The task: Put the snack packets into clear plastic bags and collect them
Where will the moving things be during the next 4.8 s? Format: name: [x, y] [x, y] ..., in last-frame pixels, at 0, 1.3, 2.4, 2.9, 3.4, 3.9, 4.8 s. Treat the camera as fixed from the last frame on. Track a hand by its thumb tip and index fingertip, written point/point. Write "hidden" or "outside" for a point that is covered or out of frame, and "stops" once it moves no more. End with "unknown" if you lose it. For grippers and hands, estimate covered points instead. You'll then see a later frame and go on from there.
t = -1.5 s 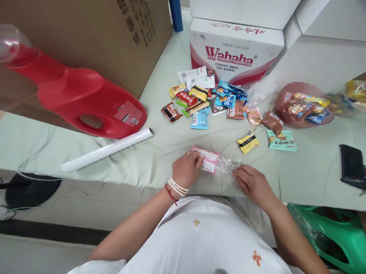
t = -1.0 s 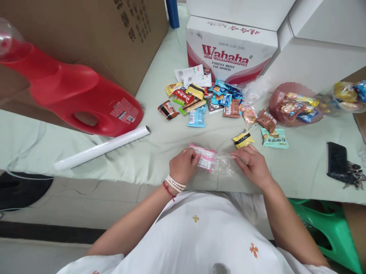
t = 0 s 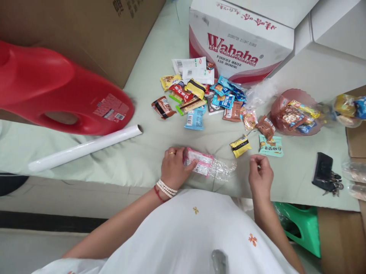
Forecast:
pink snack packet in clear plastic: [201, 162] [210, 155] [299, 100] [304, 98] stops
clear plastic wrap sheet: [258, 97] [258, 97] [258, 97] [258, 97] [262, 97] [229, 163] [227, 152]
left hand: [194, 160]/[185, 150] [207, 161]/[206, 159] [167, 168]/[169, 167] [168, 168]/[171, 168] [167, 169]/[169, 169] [224, 164]/[220, 155] [219, 159]/[220, 160]
right hand: [246, 159]/[245, 157] [219, 158]/[212, 158] [315, 92]/[305, 100] [275, 101]/[272, 104] [268, 104]/[264, 111] [238, 166]/[234, 172] [239, 159]/[237, 160]

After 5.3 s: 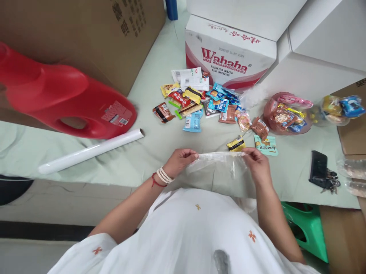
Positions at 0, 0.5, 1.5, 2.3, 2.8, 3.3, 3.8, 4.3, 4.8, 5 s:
clear plastic wrap sheet: [220, 161] [203, 165] [223, 166] [224, 163] [220, 163] [212, 157] [209, 154] [208, 153] [209, 157] [212, 159]
left hand: [201, 155]/[199, 159] [190, 153]/[187, 158] [203, 156]/[200, 159] [213, 157]/[213, 157] [211, 161]/[212, 148] [186, 154]/[184, 151] [196, 163]/[200, 152] [180, 178]/[186, 176] [194, 164]/[197, 167] [199, 169]/[204, 157]
right hand: [242, 152]/[244, 151] [221, 163]/[217, 162] [242, 169]/[235, 172] [252, 165]/[245, 162] [212, 159]/[213, 161] [245, 156]/[246, 158] [234, 155]/[236, 157] [243, 152]/[245, 152] [227, 171]/[223, 172] [228, 172]/[223, 173]

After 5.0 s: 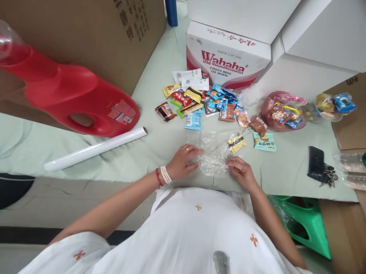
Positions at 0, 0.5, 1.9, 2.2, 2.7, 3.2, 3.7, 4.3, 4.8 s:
clear plastic wrap sheet: [213, 154] [211, 157] [203, 161] stops
yellow snack packet with black stripe: [237, 142] [237, 142] [237, 142] [237, 142] [237, 142] [237, 142] [230, 143] [257, 142] [197, 154]
red snack packet: [181, 97] [181, 97] [181, 97] [181, 97] [177, 98] [193, 94] [237, 145] [269, 150] [210, 154]
left hand: [201, 164]/[205, 153] [184, 172]/[192, 174] [181, 173]/[185, 161] [185, 173]/[186, 157] [182, 168]/[184, 150] [182, 168]/[192, 159] [181, 166]/[186, 148] [182, 168]/[183, 150] [182, 167]/[180, 149]
right hand: [229, 166]/[225, 168] [239, 167]/[235, 168] [233, 117]/[234, 115] [223, 113]/[223, 110] [183, 103]/[187, 102] [190, 102]/[196, 99] [243, 146]/[235, 135] [260, 154]/[262, 141] [212, 158]/[208, 145]

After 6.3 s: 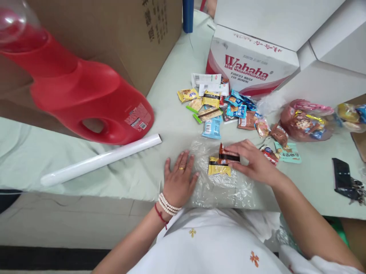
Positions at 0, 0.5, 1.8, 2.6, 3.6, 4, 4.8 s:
clear plastic wrap sheet: [222, 179] [222, 179] [225, 173] [226, 161] [227, 159] [228, 159] [220, 167]
brown and black snack packet: [229, 156] [223, 163] [223, 163] [223, 163] [220, 160] [221, 159] [216, 163]
left hand: [196, 172]/[195, 156] [184, 186]/[201, 172] [196, 180]/[197, 183] [194, 167]/[198, 163] [200, 158]/[212, 149] [209, 160]/[215, 154] [206, 149]/[209, 153]
right hand: [228, 162]/[221, 149] [239, 210]/[234, 189] [254, 175]/[248, 176] [253, 159]/[247, 167] [236, 141]/[236, 134] [225, 140]/[226, 142] [223, 171]/[210, 165]

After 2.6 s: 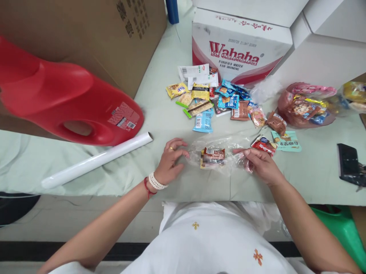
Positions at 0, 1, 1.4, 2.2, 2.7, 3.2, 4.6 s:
clear plastic wrap sheet: [218, 155] [220, 153] [221, 153] [212, 161] [216, 162] [221, 154] [202, 156]
yellow snack packet with black stripe: [212, 163] [212, 163] [213, 160] [210, 163] [213, 164] [214, 159] [204, 157]
brown and black snack packet: [213, 156] [211, 155] [212, 153] [207, 158] [211, 159] [213, 155] [204, 154]
left hand: [185, 163]/[189, 158] [191, 153]/[202, 144] [201, 155]/[207, 148] [196, 144]/[199, 148] [204, 149]/[202, 126] [201, 145]/[200, 132] [175, 146]/[177, 151]
right hand: [245, 151]/[240, 159] [227, 134]/[229, 126] [215, 133]/[217, 136] [215, 165]/[202, 160] [217, 147]/[214, 154] [224, 132]/[222, 128] [211, 164]/[202, 162]

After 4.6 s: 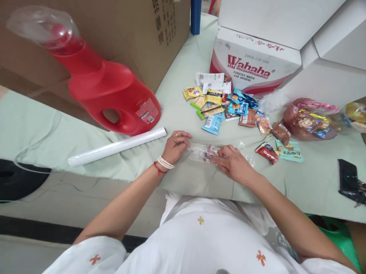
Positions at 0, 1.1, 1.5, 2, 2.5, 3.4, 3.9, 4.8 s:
clear plastic wrap sheet: [210, 154] [230, 159] [232, 161] [234, 162] [234, 154] [359, 129] hidden hidden
yellow snack packet with black stripe: [212, 155] [225, 158] [226, 160] [226, 161] [231, 156] [359, 129] hidden hidden
brown and black snack packet: [212, 152] [223, 156] [223, 159] [223, 160] [233, 155] hidden hidden hidden
left hand: [187, 142]/[188, 147] [219, 155]/[221, 153] [219, 155]/[221, 148] [224, 160]/[218, 156] [230, 166]/[232, 151] [181, 170]/[183, 167] stops
right hand: [218, 162]/[210, 159] [235, 154]/[229, 140] [249, 171]/[244, 171] [246, 164]/[245, 164] [236, 163]/[233, 155] [354, 132]/[354, 126] unknown

